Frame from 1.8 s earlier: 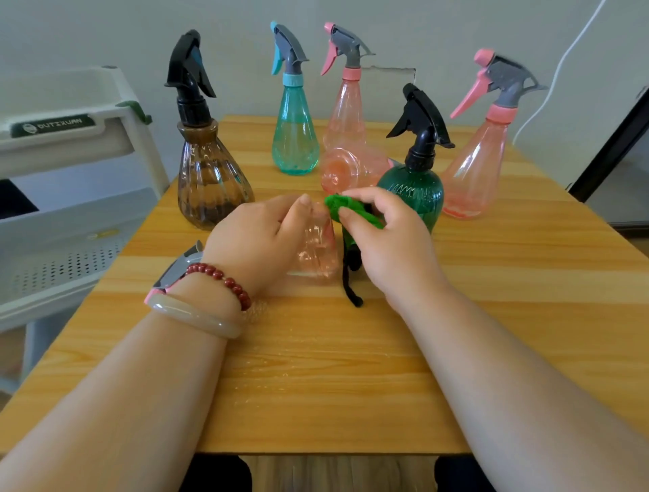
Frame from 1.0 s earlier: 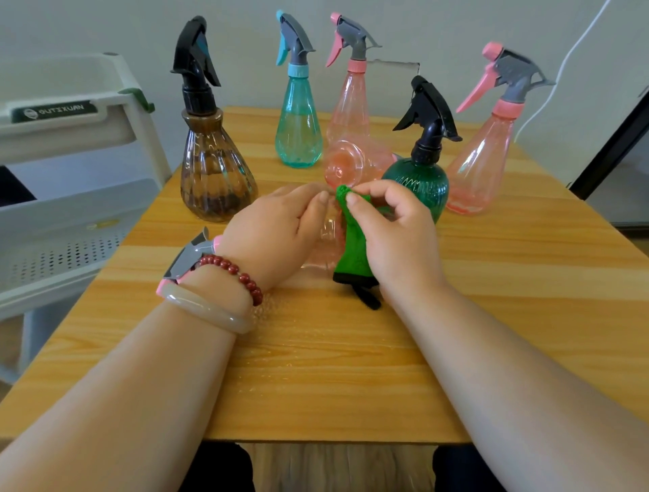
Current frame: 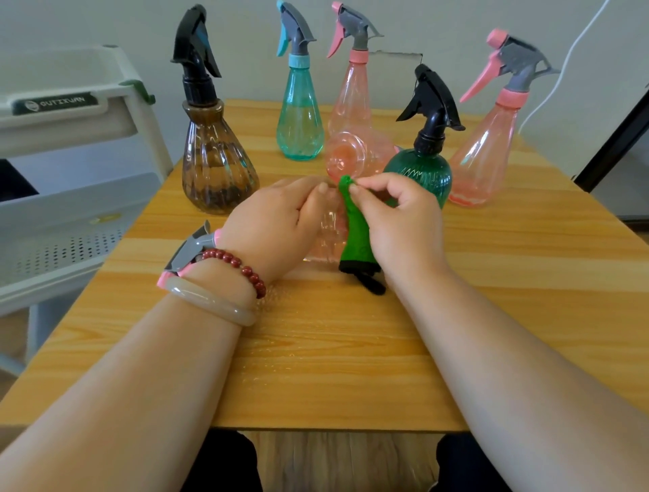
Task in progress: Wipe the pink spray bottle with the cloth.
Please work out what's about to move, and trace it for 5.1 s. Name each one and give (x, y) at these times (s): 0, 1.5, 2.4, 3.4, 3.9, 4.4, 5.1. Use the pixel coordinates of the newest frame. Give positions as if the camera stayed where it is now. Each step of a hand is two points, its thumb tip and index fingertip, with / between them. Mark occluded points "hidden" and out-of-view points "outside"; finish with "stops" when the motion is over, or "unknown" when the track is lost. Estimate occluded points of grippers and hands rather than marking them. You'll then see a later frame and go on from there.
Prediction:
green cloth with black trim: (357, 231) (361, 255) (365, 265) (364, 277) (362, 276) (368, 271) (373, 276)
left hand: (319, 183)/(331, 181) (328, 181)/(333, 180) (324, 178)/(331, 194) (324, 176)/(330, 194) (324, 177)/(329, 204) (321, 175)/(329, 184) (322, 176)/(331, 201)
right hand: (350, 183)/(348, 186) (348, 212)/(348, 200) (351, 220)/(352, 216) (356, 230)/(352, 225) (355, 228)/(357, 223) (353, 225)/(352, 226) (362, 237)/(353, 238)

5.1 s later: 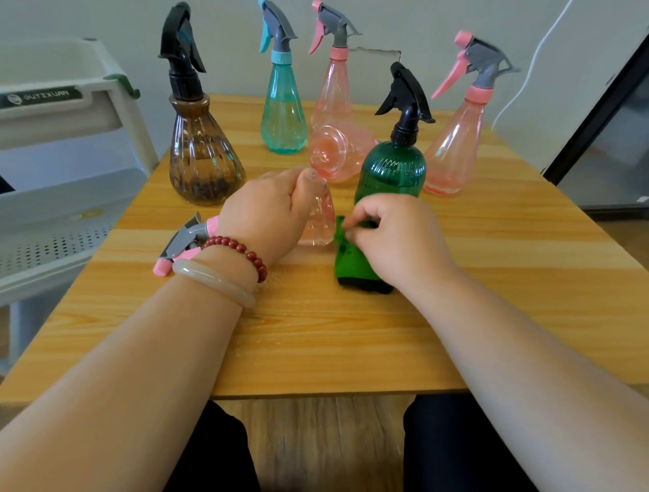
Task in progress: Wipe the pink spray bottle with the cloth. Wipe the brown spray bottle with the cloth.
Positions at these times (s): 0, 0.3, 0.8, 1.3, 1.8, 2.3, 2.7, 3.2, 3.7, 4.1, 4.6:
pink spray bottle with rounded body: (317, 218) (318, 219) (317, 220) (317, 220) (320, 219) (313, 212) (306, 210) (288, 215) (305, 185) (280, 191) (272, 177)
green cloth with black trim: (355, 259) (356, 255) (351, 247) (358, 261) (366, 244) (346, 236) (346, 272) stops
left hand: (305, 166)/(314, 190) (307, 167)/(316, 181) (308, 168)/(313, 185) (307, 168)/(314, 185) (310, 166)/(318, 175) (288, 168)/(298, 159) (275, 160)/(288, 156) (217, 129)/(228, 118) (205, 136)/(181, 89) (250, 99)/(214, 21) (308, 183)/(258, 145)
right hand: (344, 223)/(335, 224) (341, 215)/(335, 215) (332, 208)/(330, 204) (344, 227)/(339, 227) (356, 204)/(357, 197) (302, 232)/(317, 157) (294, 251)/(326, 147) (293, 240)/(298, 171) (298, 227)/(335, 159) (300, 220)/(332, 162) (338, 216)/(334, 176)

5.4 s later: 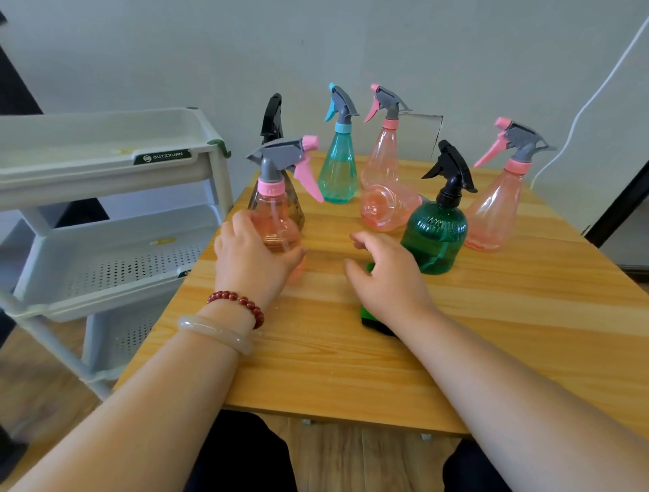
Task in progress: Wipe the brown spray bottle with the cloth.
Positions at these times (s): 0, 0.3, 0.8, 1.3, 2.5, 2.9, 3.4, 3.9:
pink spray bottle with rounded body: (275, 228) (252, 224) (240, 217) (240, 216) (292, 187) stops
green cloth with black trim: (370, 312) (370, 312) (370, 312) (370, 312) (370, 312) (370, 312) (370, 312) (378, 286)
brown spray bottle: (291, 200) (291, 200) (273, 188) (305, 209) (356, 226) (355, 228) (361, 227) (336, 226)
left hand: (304, 244)/(254, 210) (283, 236)/(235, 206) (265, 228)/(223, 202) (263, 227)/(224, 202) (304, 201)/(276, 174) (302, 196)/(268, 170) (378, 203)/(362, 178) (351, 201)/(328, 172)
right hand: (344, 257)/(349, 229) (297, 226)/(320, 194) (256, 210)/(285, 173) (280, 233)/(312, 192) (333, 251)/(366, 205) (332, 251)/(363, 207) (330, 250)/(364, 203) (352, 274)/(383, 262)

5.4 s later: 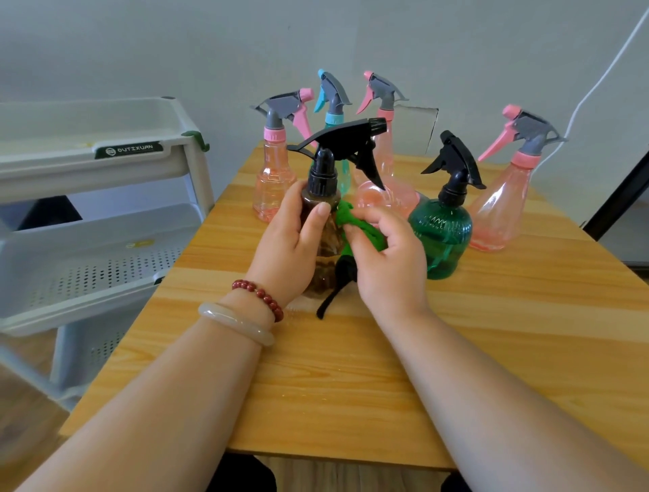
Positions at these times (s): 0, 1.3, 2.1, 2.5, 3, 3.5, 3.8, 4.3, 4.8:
green cloth with black trim: (355, 234) (343, 227) (337, 230) (340, 237) (347, 233) (375, 231) (371, 228) (365, 230) (373, 228)
brown spray bottle: (322, 238) (323, 239) (320, 238) (318, 238) (325, 239) (342, 248) (340, 244) (340, 246) (343, 248)
left hand: (320, 203)/(317, 178) (325, 205)/(319, 176) (321, 204)/(317, 173) (337, 217)/(327, 195) (336, 214)/(337, 196) (352, 217)/(352, 196) (347, 215)/(347, 191) (342, 214)/(349, 194) (345, 218)/(353, 196)
right hand: (348, 222)/(345, 210) (348, 231)/(354, 187) (343, 229)/(344, 187) (341, 229)/(342, 189) (354, 235)/(339, 216) (374, 226)/(365, 184) (374, 235)/(372, 189) (368, 237)/(364, 193) (378, 234)/(380, 187)

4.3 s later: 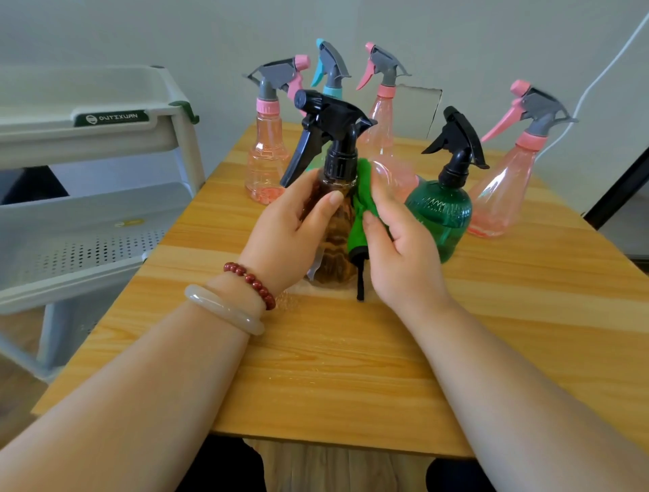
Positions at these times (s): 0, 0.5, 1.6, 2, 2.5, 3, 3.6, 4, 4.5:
green cloth with black trim: (361, 210) (369, 208) (359, 208) (362, 208) (360, 232) (360, 220) (360, 237) (357, 249) (354, 212)
left hand: (337, 191)/(345, 170) (340, 195)/(349, 173) (341, 197)/(332, 169) (355, 197)/(351, 172) (327, 189)/(340, 168) (323, 177)/(341, 169) (327, 178)/(345, 195) (325, 174)/(345, 188) (323, 174)/(325, 141)
right hand: (363, 217)/(361, 170) (375, 214)/(378, 163) (368, 213)/(373, 161) (370, 212)/(374, 161) (366, 233)/(360, 189) (364, 230)/(351, 187) (355, 233)/(346, 216) (351, 241)/(338, 233) (361, 212)/(349, 184)

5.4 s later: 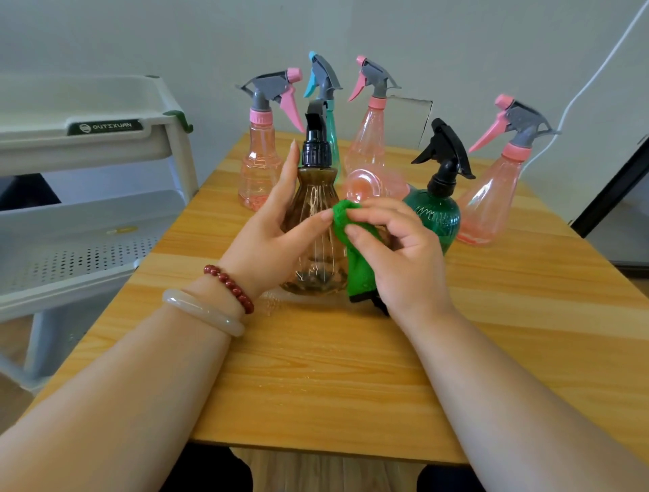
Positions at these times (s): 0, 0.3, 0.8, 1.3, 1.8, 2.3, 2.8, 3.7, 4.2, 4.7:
green cloth with black trim: (357, 250) (360, 233) (359, 227) (365, 227) (354, 252) (362, 229) (355, 233) (350, 238) (361, 215) (348, 237)
brown spray bottle: (315, 223) (325, 228) (325, 228) (327, 227) (318, 224) (325, 219) (323, 219) (320, 216) (331, 218) (314, 217)
left hand: (337, 211)/(297, 140) (325, 198)/(306, 145) (320, 201)/(304, 147) (325, 197)/(306, 145) (317, 195)/(296, 142) (325, 193)/(317, 163) (322, 202)/(315, 169) (317, 202)/(315, 171) (327, 206)/(318, 166) (315, 199)/(319, 180)
right hand: (348, 226)/(347, 206) (350, 229)/(346, 203) (351, 221)/(343, 198) (355, 213)/(346, 192) (344, 246)/(327, 237) (348, 223)/(339, 198) (352, 223)/(339, 192) (348, 231)/(332, 205) (353, 190)/(349, 177) (341, 208)/(331, 196)

